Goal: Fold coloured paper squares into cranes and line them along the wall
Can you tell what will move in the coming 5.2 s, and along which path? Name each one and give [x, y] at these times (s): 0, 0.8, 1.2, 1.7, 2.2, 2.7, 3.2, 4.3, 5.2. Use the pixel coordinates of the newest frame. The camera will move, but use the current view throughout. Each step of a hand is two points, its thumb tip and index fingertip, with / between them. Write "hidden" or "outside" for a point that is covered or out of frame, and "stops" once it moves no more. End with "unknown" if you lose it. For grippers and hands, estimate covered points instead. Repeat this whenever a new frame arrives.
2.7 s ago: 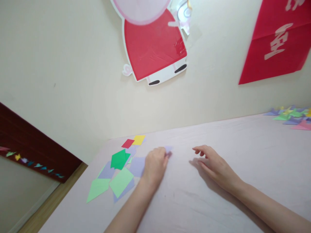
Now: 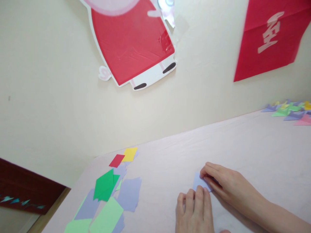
lavender paper square: [201, 183] [205, 184] [206, 185] [204, 185] [209, 190] [218, 191] [207, 182] [204, 179] [206, 180]
left hand: [227, 229]/[205, 190] [235, 230]/[208, 191] [219, 229]/[196, 199] [208, 214]/[189, 182] [208, 207]/[209, 195] outside/[213, 183] outside/[201, 184] [229, 226]/[208, 187] [229, 221]/[210, 192]
right hand: [207, 177]/[204, 182] [209, 187]/[203, 181] [225, 186]/[203, 180] [218, 187]/[205, 172] [216, 191]/[212, 191] [223, 184]/[221, 191] [219, 185]/[222, 196] [209, 174]/[205, 177] [209, 183]/[206, 178]

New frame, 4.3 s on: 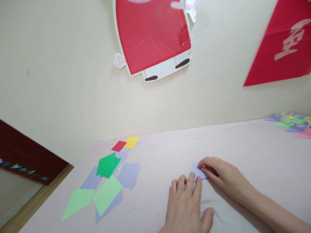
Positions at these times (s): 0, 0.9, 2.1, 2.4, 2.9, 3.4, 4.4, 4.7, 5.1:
lavender paper square: [198, 172] [200, 172] [200, 177] [204, 181] [196, 174] [196, 169] stops
left hand: [214, 211]/[200, 179] [214, 207]/[201, 182] [193, 197]/[191, 160] [211, 206]/[198, 172] [200, 201]/[190, 181] [202, 200]/[203, 180] [225, 228]/[200, 178] [224, 228]/[200, 178] [226, 223]/[203, 177]
right hand: [203, 167]/[200, 170] [202, 175]/[200, 171] [208, 179]/[206, 177] [215, 178]/[212, 183] [199, 165]/[207, 172] [199, 164]/[201, 168] [198, 164]/[197, 168] [198, 165]/[197, 168] [200, 169]/[198, 168]

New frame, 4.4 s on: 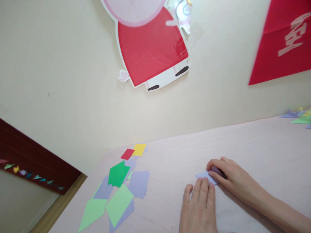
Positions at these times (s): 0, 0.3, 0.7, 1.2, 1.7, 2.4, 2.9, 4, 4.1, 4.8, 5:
lavender paper square: [208, 176] [208, 176] [210, 176] [211, 178] [211, 180] [209, 183] [205, 187] stops
left hand: outside/[213, 186] outside/[213, 186] outside/[216, 185] outside/[213, 190] [213, 202]/[198, 181] [198, 180]/[205, 179] [212, 206]/[205, 196] [210, 212]/[211, 198] [211, 212]/[211, 199] outside/[210, 198] outside/[212, 198]
right hand: [209, 171]/[208, 174] [210, 171]/[209, 175] [211, 176]/[209, 174] [219, 181]/[208, 173] [233, 181]/[211, 162] [225, 189]/[207, 187] [214, 197]/[216, 204] [204, 182]/[203, 186] stops

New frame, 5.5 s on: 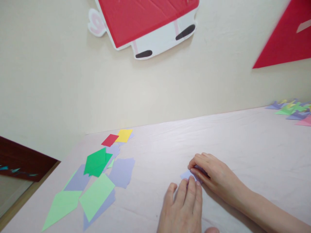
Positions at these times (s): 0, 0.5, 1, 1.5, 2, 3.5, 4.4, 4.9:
lavender paper square: [192, 174] [196, 172] [196, 173] [196, 178] [205, 182] [188, 157] [191, 162] [190, 164]
left hand: [224, 227]/[199, 184] [222, 227]/[201, 185] [225, 222]/[200, 187] [190, 210]/[181, 196] [195, 191]/[200, 181] [185, 150]/[181, 156] [192, 155]/[182, 146] [189, 154]/[187, 148]
right hand: [193, 167]/[192, 172] [200, 177]/[192, 164] [203, 178]/[190, 162] [217, 174]/[196, 160] [217, 190]/[200, 178] [201, 156]/[195, 154] [199, 160]/[197, 164] [201, 160]/[201, 164]

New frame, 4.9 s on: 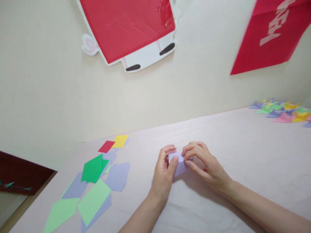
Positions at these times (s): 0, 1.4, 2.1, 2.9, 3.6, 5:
lavender paper square: [178, 164] [183, 165] [180, 166] [185, 154] [184, 160] [180, 161]
left hand: [177, 155]/[176, 150] [178, 160]/[179, 163] [178, 160]/[179, 163] [181, 160]/[182, 166] [179, 162]/[183, 165] [181, 161]/[182, 162]

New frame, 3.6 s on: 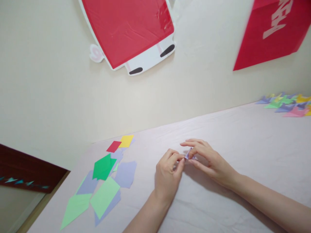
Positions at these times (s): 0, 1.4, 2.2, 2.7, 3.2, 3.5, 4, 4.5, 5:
lavender paper square: [189, 157] [184, 158] [188, 156] [199, 145] [191, 174] [191, 175] [187, 176] stops
left hand: [183, 159]/[188, 162] [186, 158]/[186, 159] [186, 160]/[187, 164] [181, 157]/[181, 162] [185, 173]/[192, 174] [183, 183]/[193, 179] [182, 197]/[192, 189] [183, 196]/[192, 185] [184, 195]/[194, 186]
right hand: [190, 158]/[189, 161] [186, 155]/[189, 159] [187, 154]/[190, 159] [196, 140]/[198, 145] [192, 159]/[189, 160] [195, 171]/[194, 177] [190, 174]/[194, 178] [190, 172]/[192, 174] [191, 171]/[192, 174]

